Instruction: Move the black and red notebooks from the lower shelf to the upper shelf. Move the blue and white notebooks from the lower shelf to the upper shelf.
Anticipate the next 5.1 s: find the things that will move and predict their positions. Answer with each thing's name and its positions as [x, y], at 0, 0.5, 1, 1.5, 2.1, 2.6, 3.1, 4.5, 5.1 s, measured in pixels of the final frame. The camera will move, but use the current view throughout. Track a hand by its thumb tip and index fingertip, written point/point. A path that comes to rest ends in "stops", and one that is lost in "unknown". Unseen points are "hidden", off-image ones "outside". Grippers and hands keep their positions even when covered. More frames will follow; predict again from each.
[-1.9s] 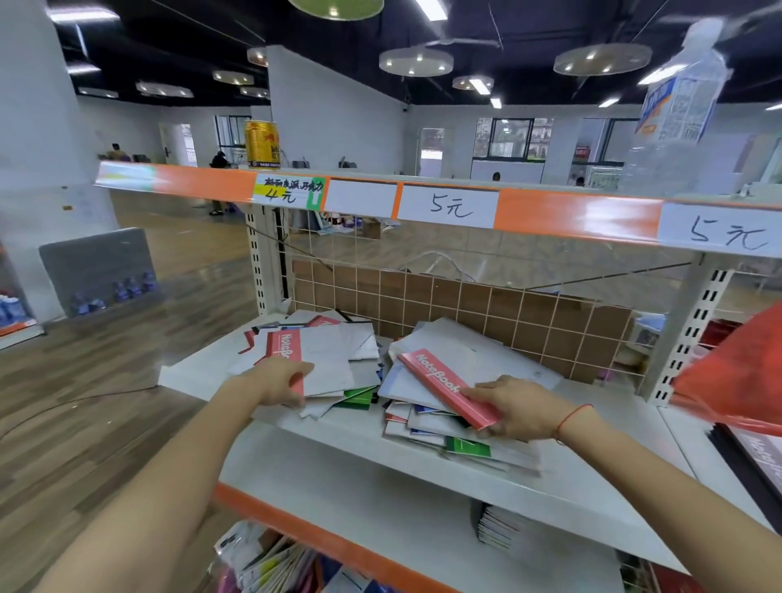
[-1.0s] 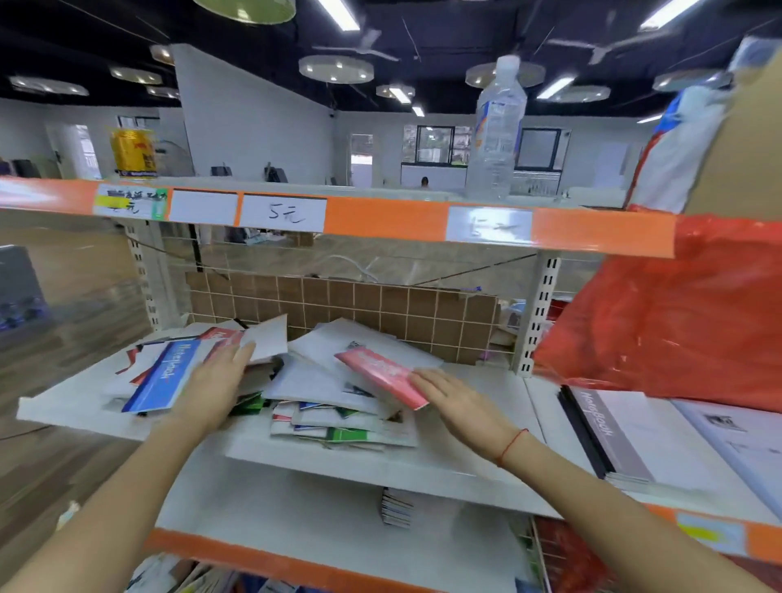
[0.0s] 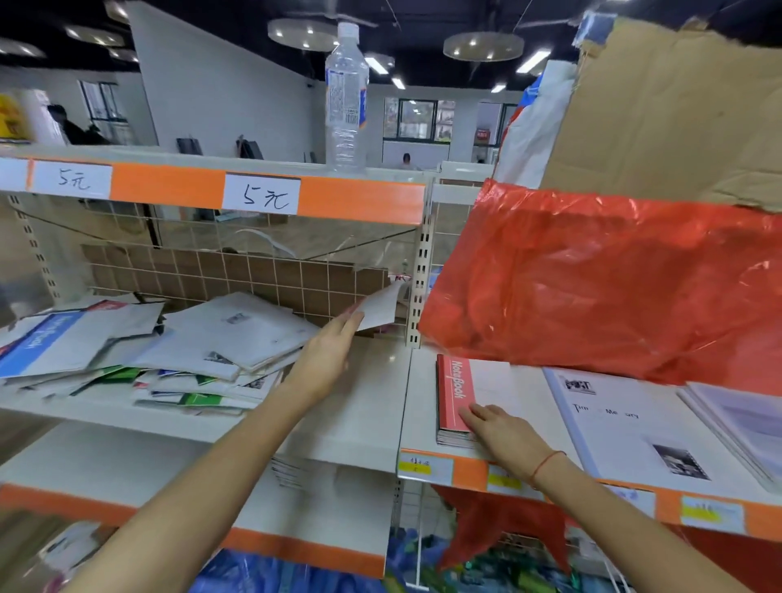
red and white notebook: [373, 308] [393, 319] [481, 396] stops
white Time Memory notebook: [244, 328] [244, 328] [244, 328] [244, 328] [244, 328] [244, 328] [244, 328] [230, 326] [218, 277]
left hand: [324, 362]/[356, 317] [353, 352]/[380, 317] [466, 401]/[488, 379] [483, 428]/[486, 403] [482, 433]/[484, 414] [481, 434]/[481, 413] [359, 375]/[353, 348] [59, 374]/[67, 343] [58, 374]/[70, 343]
right hand: [476, 426]/[460, 398] [471, 421]/[479, 404] [579, 440]/[584, 436] [571, 441]/[573, 433] [554, 437]/[555, 427] [543, 434]/[544, 427] [448, 383]/[446, 361] [243, 356]/[249, 351] [249, 277]/[243, 292]

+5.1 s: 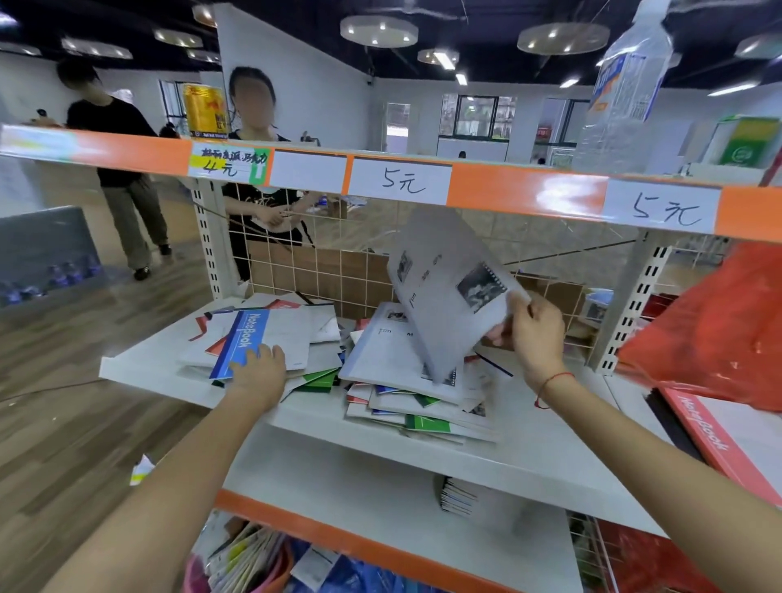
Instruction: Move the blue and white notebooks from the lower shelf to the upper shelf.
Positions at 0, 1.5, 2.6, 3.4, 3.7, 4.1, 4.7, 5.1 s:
blue and white notebook: [264, 342] [280, 335] outside [752, 453] [752, 451] [746, 452] [737, 451] [734, 447]
white Time Memory notebook: [450, 289] [440, 357] outside outside outside outside outside outside
left hand: [269, 379]/[273, 346] [269, 369]/[285, 328] [781, 457]/outside outside/[759, 459] outside/[768, 462] outside/[771, 463] outside/[766, 458] [688, 462]/[650, 416]
right hand: [512, 295]/[503, 311] [465, 400]/[435, 379] outside outside outside outside outside outside/[770, 440]

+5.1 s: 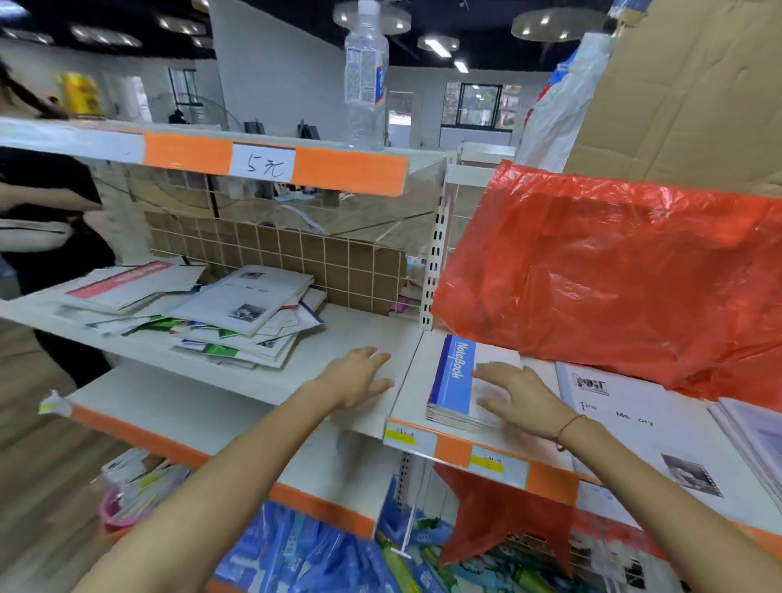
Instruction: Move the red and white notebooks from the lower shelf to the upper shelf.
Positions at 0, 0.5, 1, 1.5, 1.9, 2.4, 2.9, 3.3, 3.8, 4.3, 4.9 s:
red and white notebook: [134, 282] [134, 282] [134, 282] [153, 293] [150, 296] [215, 277] [403, 293] [481, 343] [477, 376] [474, 382] [476, 384]
white Time Memory notebook: [244, 298] [244, 298] [244, 298] [250, 302] [249, 315] [258, 290] [492, 331] [629, 390] [620, 422] [623, 426] [632, 430]
left hand: [392, 378]/[389, 347] [177, 328]/[176, 315] [109, 323]/[108, 283] [115, 321]/[130, 285] [114, 314]/[134, 296] [151, 289]/[176, 264] [342, 306]/[376, 277] [426, 379]/[473, 353] [485, 404]/[493, 390] [489, 422]/[495, 390] [488, 422]/[495, 392]
right hand: [476, 394]/[469, 366] [286, 331]/[292, 303] [211, 323]/[234, 286] [244, 328]/[240, 320] [219, 351]/[229, 310] [288, 314]/[272, 292] [555, 363]/[526, 328] [725, 436]/[672, 394] [691, 484]/[638, 437] [639, 481]/[627, 446] [659, 490]/[645, 456]

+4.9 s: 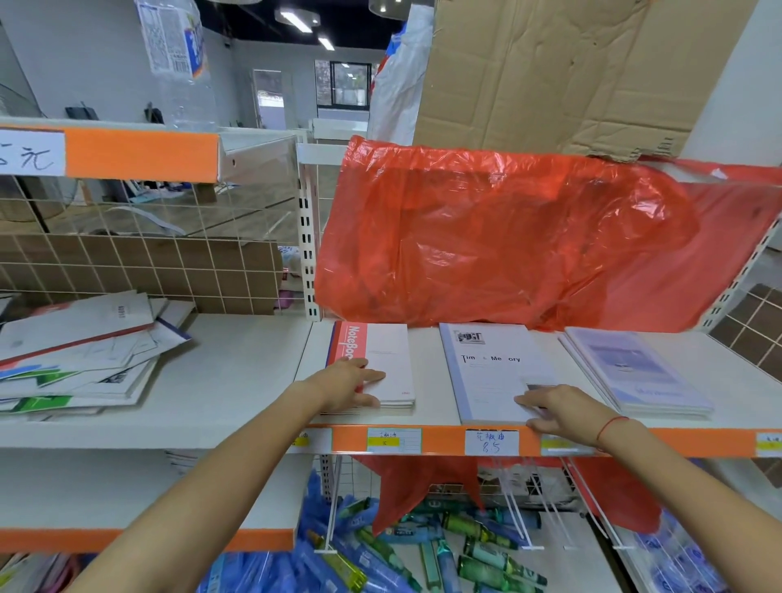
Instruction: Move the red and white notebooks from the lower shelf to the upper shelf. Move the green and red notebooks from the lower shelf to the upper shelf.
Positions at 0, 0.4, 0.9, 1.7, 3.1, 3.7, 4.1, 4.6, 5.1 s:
white Time Memory notebook: [499, 373] [497, 374] [498, 370] [377, 366] stops
red and white notebook: [76, 329] [76, 329] [76, 329] [76, 329] [81, 326] [86, 333] [82, 329] [85, 335] [59, 306]
left hand: [378, 401]/[382, 369] [378, 399]/[383, 368] [381, 399]/[379, 363] [5, 402]/[9, 371] outside outside outside outside outside
right hand: [525, 418]/[513, 392] [528, 416]/[517, 392] [507, 411]/[504, 386] [130, 374]/[140, 333] outside/[27, 345] [2, 352]/[17, 351] outside/[13, 347] outside/[6, 364] [15, 358]/outside

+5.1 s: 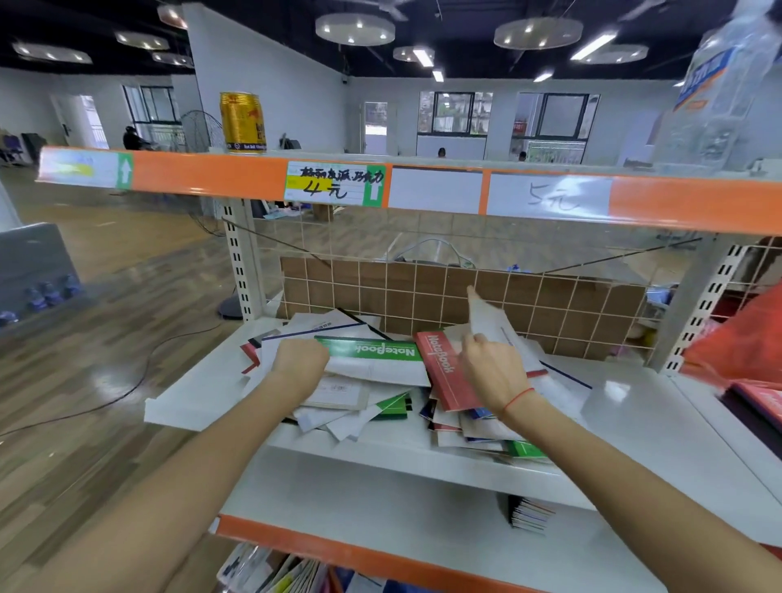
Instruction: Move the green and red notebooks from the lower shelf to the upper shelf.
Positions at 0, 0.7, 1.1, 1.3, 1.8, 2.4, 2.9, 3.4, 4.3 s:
green and white notebook: [367, 362] [375, 361] [380, 381] [382, 382] [457, 366] [694, 412] [747, 408] [724, 380] outside
red and white notebook: [489, 342] [491, 374] [493, 391] [496, 400] [593, 407] outside outside outside outside
left hand: [301, 356]/[312, 356] [405, 408]/[384, 365] [360, 429]/[374, 369] [355, 431]/[370, 385] [401, 432]/[454, 382] [631, 457]/[723, 429] [718, 459]/outside [700, 433]/[767, 390] [780, 464]/outside
right hand: [485, 395]/[475, 371] [460, 423]/[484, 361] [480, 444]/[476, 386] [519, 443]/[483, 401] [631, 496]/[589, 417] outside outside outside outside

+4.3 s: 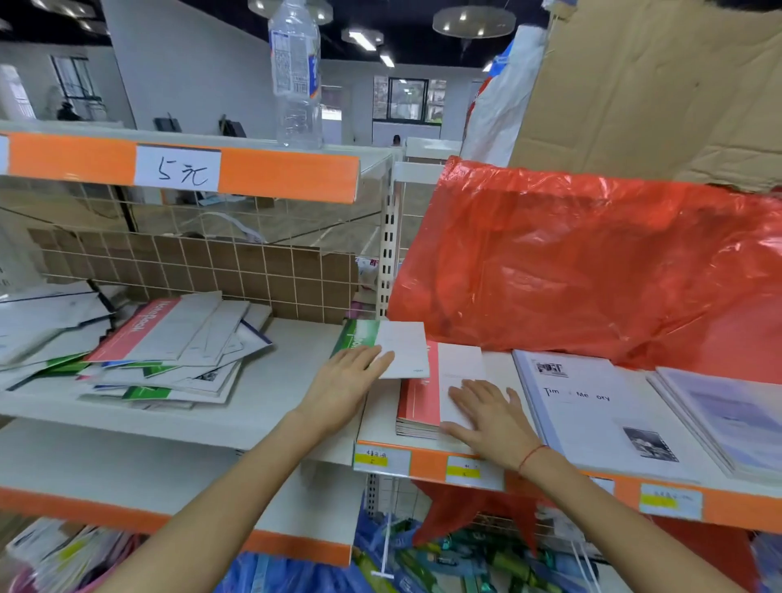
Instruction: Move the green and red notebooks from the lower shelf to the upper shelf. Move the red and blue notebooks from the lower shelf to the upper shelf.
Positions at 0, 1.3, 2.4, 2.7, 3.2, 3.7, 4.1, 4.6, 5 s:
green and white notebook: [384, 348] [448, 384] [413, 372] [413, 372] hidden hidden hidden hidden hidden
blue and white notebook: [43, 313] [43, 313] [43, 313] [43, 313] [43, 313] [56, 333] [67, 341] [73, 301] [73, 329]
left hand: [348, 395]/[385, 357] [450, 425]/[452, 391] outside outside outside outside/[8, 320] outside outside outside
right hand: [444, 426]/[450, 385] [519, 421]/[517, 387] [135, 390]/[148, 357] [110, 365]/[122, 325] [80, 364]/[133, 320] [96, 366]/[139, 350] [99, 366]/[138, 355] [104, 367]/[140, 353] [94, 363]/[138, 352]

